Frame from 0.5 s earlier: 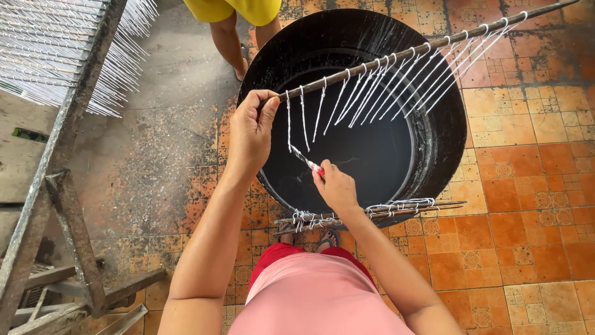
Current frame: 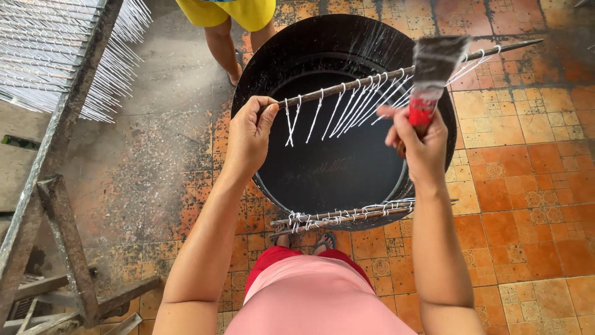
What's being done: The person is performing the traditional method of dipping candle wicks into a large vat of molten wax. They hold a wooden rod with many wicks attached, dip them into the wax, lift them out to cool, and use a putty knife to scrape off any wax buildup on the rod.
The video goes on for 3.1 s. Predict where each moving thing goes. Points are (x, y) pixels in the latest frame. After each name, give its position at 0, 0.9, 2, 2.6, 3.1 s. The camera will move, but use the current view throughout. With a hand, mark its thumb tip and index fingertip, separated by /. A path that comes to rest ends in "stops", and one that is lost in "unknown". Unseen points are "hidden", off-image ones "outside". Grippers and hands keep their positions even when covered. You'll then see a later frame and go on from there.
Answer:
wooden rod with hanging white wicks: (402, 72) (398, 76) (404, 81) (412, 66) (414, 32)
red-handled putty knife: (428, 91) (347, 93) (423, 88) (368, 134) (335, 152)
left hand: (273, 105)/(278, 110) (274, 109)/(280, 112) (272, 113)/(278, 116) (266, 108)/(273, 111) (254, 86)/(260, 90)
right hand: (395, 116)/(401, 118) (332, 117)/(337, 113) (384, 109)/(389, 108) (366, 154)/(365, 155) (339, 162)/(350, 170)

